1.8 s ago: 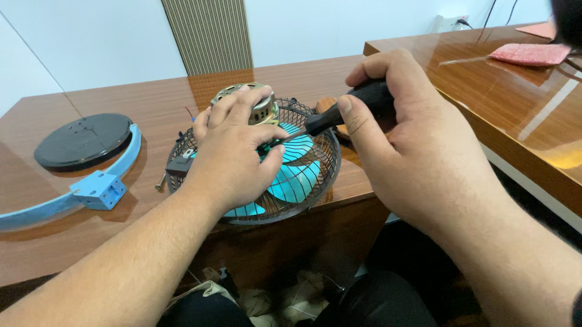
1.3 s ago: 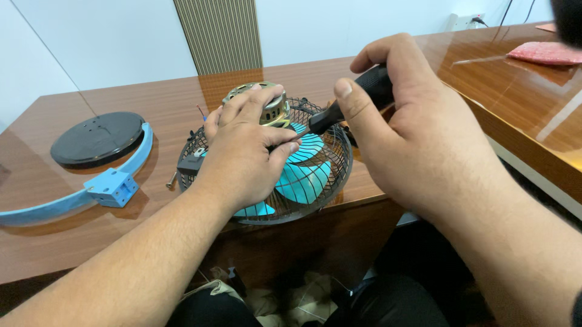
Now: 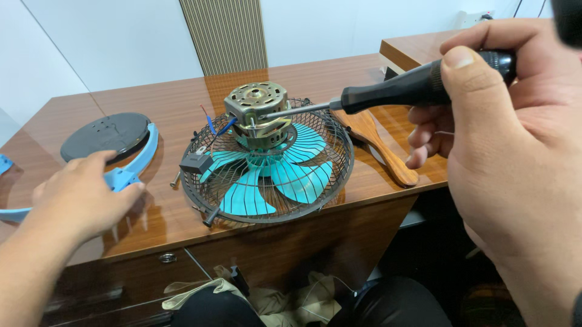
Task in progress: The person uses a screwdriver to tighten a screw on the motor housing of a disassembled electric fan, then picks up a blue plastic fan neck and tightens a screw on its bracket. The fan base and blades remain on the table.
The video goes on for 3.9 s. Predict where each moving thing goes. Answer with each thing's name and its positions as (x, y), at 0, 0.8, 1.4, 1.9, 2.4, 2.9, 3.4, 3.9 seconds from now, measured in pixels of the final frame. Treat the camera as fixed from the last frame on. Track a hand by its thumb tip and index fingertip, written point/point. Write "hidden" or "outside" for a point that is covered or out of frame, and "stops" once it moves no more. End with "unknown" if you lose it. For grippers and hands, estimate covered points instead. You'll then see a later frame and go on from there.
black-handled screwdriver: (387, 93) (347, 118) (268, 146) (240, 221) (248, 208) (254, 159) (255, 135) (348, 97)
blue curved plastic fan neck: (121, 179) (112, 181) (67, 212) (39, 201) (50, 208) (46, 213) (78, 226) (152, 261)
fan head with motor, wire cage and teal blades: (267, 154) (267, 154) (267, 154) (267, 154) (270, 149) (255, 123) (244, 112) (247, 113)
left hand: (141, 188)/(107, 155) (128, 202)/(96, 191) (75, 241)/(57, 196) (59, 231)/(46, 193) (67, 237)/(56, 201) (63, 242)/(46, 197) (86, 260)/(71, 210) (136, 291)/(154, 231)
right hand: (464, 58)/(456, 53) (410, 83)/(403, 66) (309, 117)/(303, 99) (264, 188)/(259, 186) (282, 169)/(277, 175) (282, 128)/(279, 134) (289, 119)/(281, 118) (392, 78)/(383, 82)

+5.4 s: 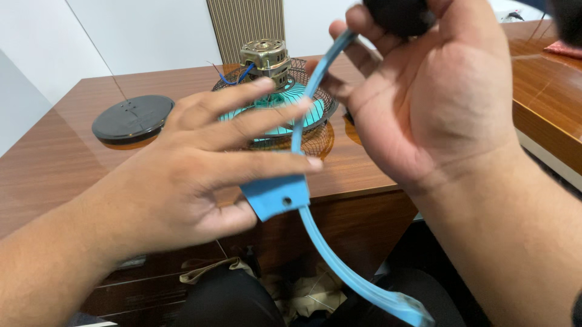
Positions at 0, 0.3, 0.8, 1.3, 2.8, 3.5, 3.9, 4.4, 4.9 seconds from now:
black-handled screwdriver: (396, 13) (391, 5) (359, 8) (363, 9) (330, 95) (302, 66) (294, 74) (290, 48) (298, 68)
blue curved plastic fan neck: (280, 188) (273, 167) (244, 163) (99, 57) (168, 116) (163, 119) (163, 121) (168, 123) (164, 123)
left hand: (263, 205)/(313, 166) (256, 186)/(261, 125) (237, 162)/(262, 161) (87, 40)/(100, 65) (162, 111)/(176, 120) (166, 120)/(171, 123) (167, 120)/(175, 125) stops
right hand: outside outside outside outside (415, 80)/(415, 46) (337, 16)/(345, 21) (315, 20)/(325, 32) (332, 35)/(345, 73) outside/(330, 24)

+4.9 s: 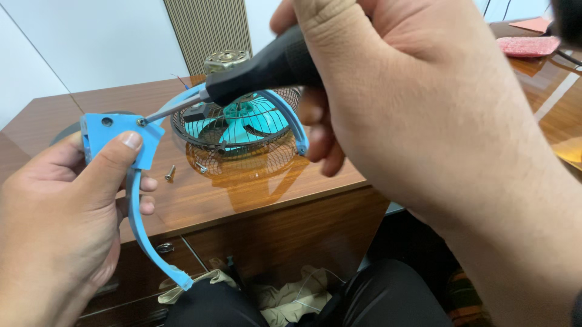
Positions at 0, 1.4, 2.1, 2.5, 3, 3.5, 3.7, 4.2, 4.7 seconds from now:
black-handled screwdriver: (247, 77) (254, 76) (247, 66) (260, 79) (249, 65) (263, 74) (264, 74) (252, 67) (245, 79)
blue curved plastic fan neck: (126, 138) (132, 142) (135, 143) (133, 144) (135, 144) (138, 142) (138, 144) stops
left hand: (132, 139)/(140, 141) (136, 144)/(142, 146) (139, 144)/(146, 149) (139, 145)/(144, 146) (143, 145)/(148, 150) (145, 146)/(149, 145) (146, 147)/(149, 144) (145, 148)/(149, 143) (144, 149)/(149, 148)
right hand: outside/(273, 38) (282, 7)/(273, 23) (287, 47)/(280, 57) (286, 12)/(278, 40) (292, 68)/(279, 41) outside/(297, 40) (293, 10)/(301, 45) (285, 48)/(294, 75) (302, 58)/(267, 27)

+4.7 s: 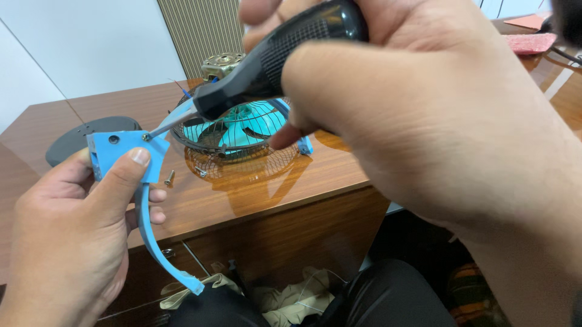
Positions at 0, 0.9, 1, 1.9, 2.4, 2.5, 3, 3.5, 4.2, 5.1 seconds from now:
black-handled screwdriver: (236, 86) (236, 86) (242, 88) (243, 87) (248, 96) (245, 93) (242, 89) (237, 81) (234, 88) (255, 105)
blue curved plastic fan neck: (133, 154) (136, 157) (136, 157) (137, 161) (136, 161) (136, 161) (136, 162) stops
left hand: (139, 156)/(144, 155) (142, 159)/(146, 159) (144, 157)/(147, 158) (145, 161)/(146, 161) (144, 164)/(147, 162) (145, 164)/(148, 162) (144, 165)/(146, 164) (145, 165)/(147, 165) (145, 165)/(149, 165) (142, 167)/(148, 169)
right hand: (293, 64)/(257, 34) (286, 81)/(338, 140) (279, 36)/(292, 106) (276, 58)/(287, 106) (274, 31)/(283, 86) (278, 52)/(300, 104) (276, 39)/(281, 105) (285, 63)/(305, 104) (269, 57)/(285, 107) (292, 45)/(290, 79)

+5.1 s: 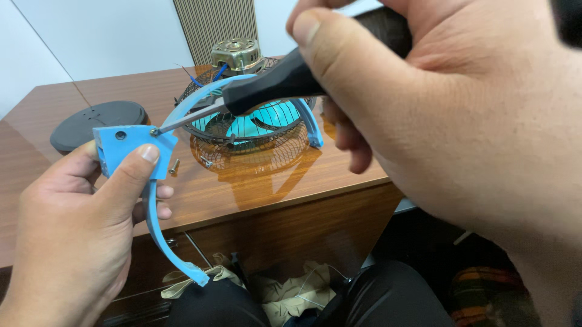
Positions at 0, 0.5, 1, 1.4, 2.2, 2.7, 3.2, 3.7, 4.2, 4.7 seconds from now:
black-handled screwdriver: (266, 85) (251, 76) (255, 89) (241, 66) (244, 75) (258, 82) (250, 74) (260, 85) (239, 165) (256, 149)
blue curved plastic fan neck: (141, 150) (141, 150) (141, 151) (142, 153) (139, 152) (141, 153) (143, 153) (142, 153) (172, 154) (164, 148)
left hand: (146, 151)/(153, 154) (148, 153)/(153, 151) (147, 154)/(152, 154) (151, 156)/(154, 154) (148, 157)/(152, 153) (150, 156)/(153, 152) (152, 156)/(153, 155) (151, 156)/(154, 154) (186, 172)/(180, 142) (173, 152)/(180, 147)
right hand: (308, 18)/(303, 57) (297, 39)/(294, 79) (289, 43)/(282, 47) (284, 72)/(260, 35) (281, 67)/(268, 39) (304, 17)/(288, 68) (300, 54)/(292, 82) outside/(290, 52) (274, 138)/(220, 126) (291, 102)/(305, 73)

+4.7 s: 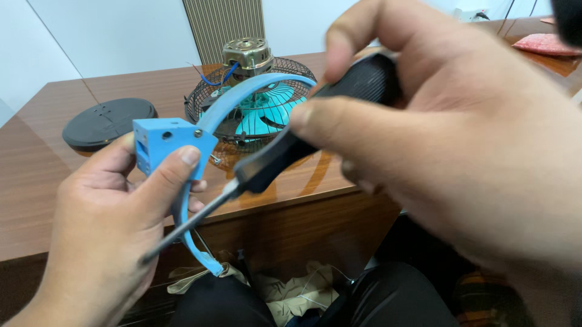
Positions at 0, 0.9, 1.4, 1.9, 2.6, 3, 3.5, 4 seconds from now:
black-handled screwdriver: (276, 156) (289, 78) (277, 88) (274, 99) (261, 121) (268, 106) (264, 105) (264, 102)
blue curved plastic fan neck: (178, 150) (165, 148) (162, 151) (161, 152) (158, 153) stops
left hand: (187, 155)/(193, 150) (170, 149)/(181, 151) (170, 154)/(179, 153) (169, 154)/(176, 156) (164, 156)/(173, 159) stops
right hand: (313, 112)/(327, 83) (330, 38)/outside (332, 38)/(333, 19) (314, 58)/(304, 26) (309, 150)/(287, 126) (310, 26)/(286, 57) (286, 77)/(287, 19) (293, 113)/(279, 57)

